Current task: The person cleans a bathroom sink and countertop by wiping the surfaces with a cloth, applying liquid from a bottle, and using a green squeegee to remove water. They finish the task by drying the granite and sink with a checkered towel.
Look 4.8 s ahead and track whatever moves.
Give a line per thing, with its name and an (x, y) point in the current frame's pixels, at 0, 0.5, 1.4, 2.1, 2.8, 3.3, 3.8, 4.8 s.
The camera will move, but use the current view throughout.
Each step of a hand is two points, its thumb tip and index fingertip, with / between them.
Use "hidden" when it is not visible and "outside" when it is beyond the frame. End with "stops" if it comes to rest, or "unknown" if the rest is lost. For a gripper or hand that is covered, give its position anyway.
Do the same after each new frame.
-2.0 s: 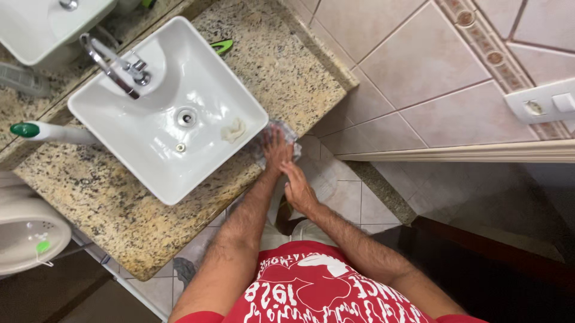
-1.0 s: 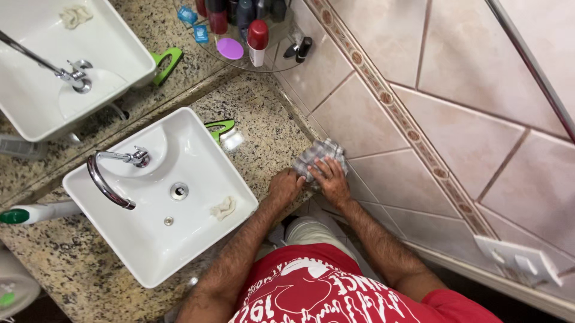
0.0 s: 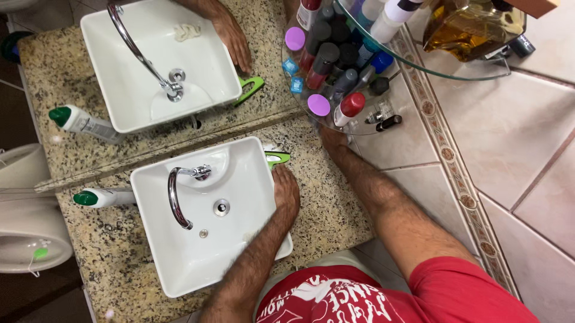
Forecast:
gray checkered cloth: (348, 185) (347, 205) (289, 164) (316, 148) (212, 132) (232, 123) (258, 124) (243, 134)
green squeegee: (276, 159) (271, 159) (242, 200) (225, 226) (217, 224) (219, 225) (216, 232) (192, 240)
left hand: (293, 194)/(288, 167) (285, 174)/(282, 147) (241, 201)/(242, 181) (223, 236)/(224, 213) (214, 233)/(214, 213) (216, 237)/(217, 215) (214, 243)/(213, 223) (198, 249)/(197, 227)
right hand: (330, 136)/(325, 121) (339, 210)/(344, 193) (268, 195)/(267, 169) (321, 133)/(313, 133) (209, 140)/(215, 143) (231, 105)/(218, 113) (253, 129)/(258, 128) (246, 122)/(252, 128)

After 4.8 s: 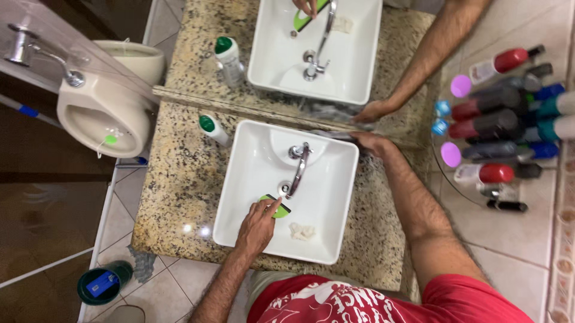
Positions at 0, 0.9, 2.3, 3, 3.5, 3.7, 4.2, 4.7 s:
gray checkered cloth: (340, 136) (408, 252) (368, 244) stops
green squeegee: (273, 208) (333, 224) (371, 234) stops
white bottle with green cap: (215, 131) (215, 131) (215, 131) (213, 128) (194, 155) (209, 191) (243, 229) (271, 235)
curved chrome faucet spout: (302, 163) (302, 163) (302, 163) (302, 163) (302, 163) (306, 160) (320, 158) (320, 158)
left hand: (269, 218)/(278, 199) (345, 245)/(354, 228) (339, 242)/(339, 228) (226, 140)/(191, 110) (210, 156)/(195, 143) (216, 205)/(208, 179) (248, 247)/(251, 216) (278, 244)/(275, 218)
right hand: (348, 128)/(345, 135) (413, 251)/(416, 248) (375, 254)/(380, 243) (238, 227)/(240, 207) (278, 208)/(293, 198) (286, 195)/(293, 190) (286, 223)/(286, 218) (287, 255)/(298, 242)

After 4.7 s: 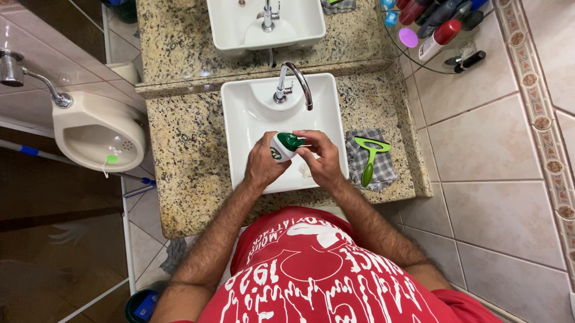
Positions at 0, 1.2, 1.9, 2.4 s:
white bottle with green cap: (280, 150) (329, 148) (309, 171) (310, 167)
left hand: (289, 159)/(278, 135) (310, 183)/(295, 136) (250, 170)/(272, 152) (241, 162)/(267, 149)
right hand: (297, 149)/(303, 135) (347, 128)/(357, 121) (337, 133)/(339, 126) (336, 134)/(338, 125)

